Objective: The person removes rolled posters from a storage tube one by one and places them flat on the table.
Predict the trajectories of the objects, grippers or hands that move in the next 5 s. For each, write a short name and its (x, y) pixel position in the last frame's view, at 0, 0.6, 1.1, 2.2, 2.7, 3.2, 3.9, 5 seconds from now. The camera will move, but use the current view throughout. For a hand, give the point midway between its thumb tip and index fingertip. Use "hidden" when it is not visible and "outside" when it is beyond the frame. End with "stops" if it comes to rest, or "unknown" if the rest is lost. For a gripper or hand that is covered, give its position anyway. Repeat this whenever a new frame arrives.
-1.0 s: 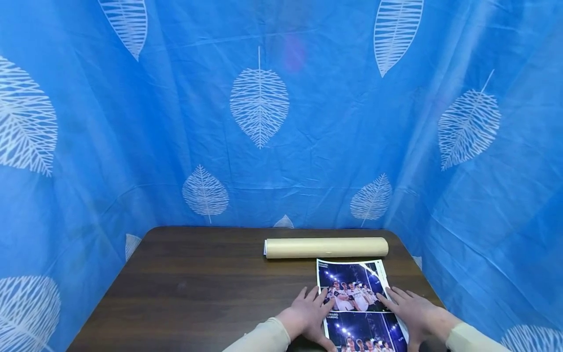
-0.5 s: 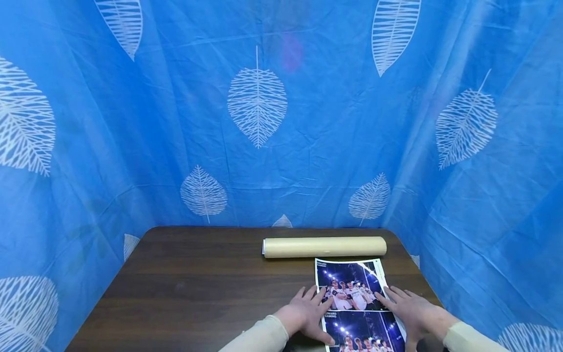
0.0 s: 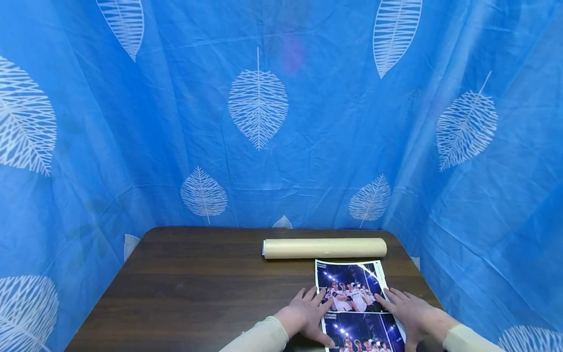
left hand: (337, 324) (336, 324) (335, 332) (271, 262) (254, 254) (258, 253) (263, 254) (259, 260)
right hand: (392, 326) (390, 324) (383, 321) (323, 268) (282, 252) (271, 252) (272, 250) (264, 256)

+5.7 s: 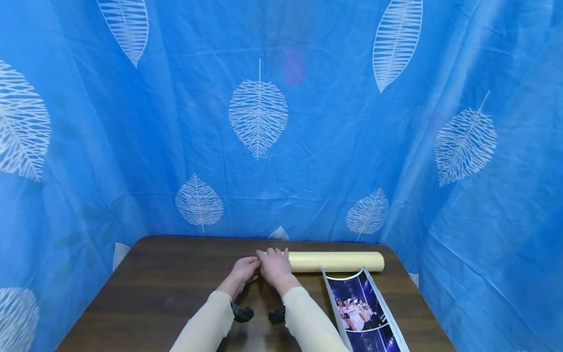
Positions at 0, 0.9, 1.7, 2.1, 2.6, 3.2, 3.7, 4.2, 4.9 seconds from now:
left hand: (263, 262) (264, 260) (261, 259) (258, 258) (255, 257) (248, 253) (248, 253) (244, 253) (241, 255)

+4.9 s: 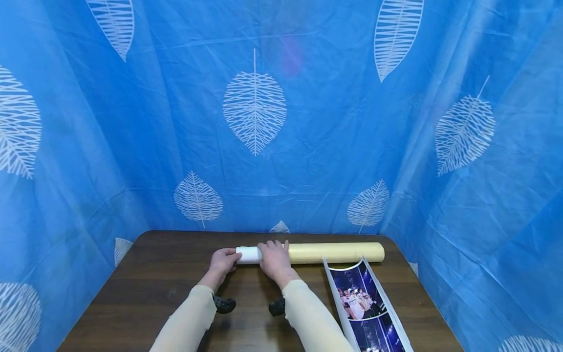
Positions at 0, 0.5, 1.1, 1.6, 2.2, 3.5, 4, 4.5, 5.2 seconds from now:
glossy group photo poster with white back: (250, 255) (249, 255) (246, 255) (245, 256) (243, 256) (236, 257) (232, 257) stops
left hand: (240, 254) (241, 255) (233, 254) (230, 254) (225, 254) (211, 255) (205, 255) (199, 257) (199, 256)

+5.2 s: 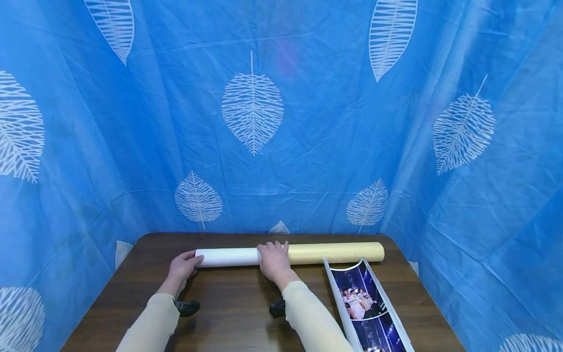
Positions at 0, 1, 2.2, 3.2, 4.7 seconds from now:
glossy group photo poster with white back: (229, 257) (225, 257) (218, 258) (212, 260) hidden
left hand: (199, 256) (192, 255) (177, 257) (164, 258) unknown

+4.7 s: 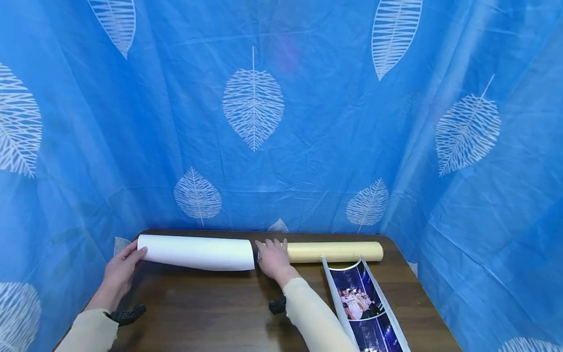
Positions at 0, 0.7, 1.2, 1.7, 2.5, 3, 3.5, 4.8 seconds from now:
glossy group photo poster with white back: hidden (206, 251) (225, 254) (245, 255) (250, 248) (252, 255) (256, 274) (262, 282)
right hand: (259, 251) (264, 244) (276, 251) (301, 252) (302, 264) (306, 271) (304, 274) (291, 270)

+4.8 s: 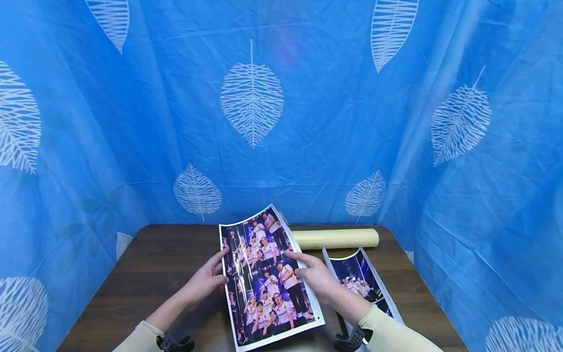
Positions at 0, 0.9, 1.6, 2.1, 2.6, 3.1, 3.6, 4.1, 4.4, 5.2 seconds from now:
glossy group photo poster with white back: (265, 276) (274, 298) (279, 306) stops
left hand: (230, 262) (241, 290) (247, 300) (250, 301) (251, 297) (252, 292) (251, 292) (251, 291) (251, 290) (255, 311)
right hand: (292, 263) (306, 294) (314, 302) (314, 307) (307, 293) (306, 291) (306, 292) (307, 291) (306, 290) (305, 307)

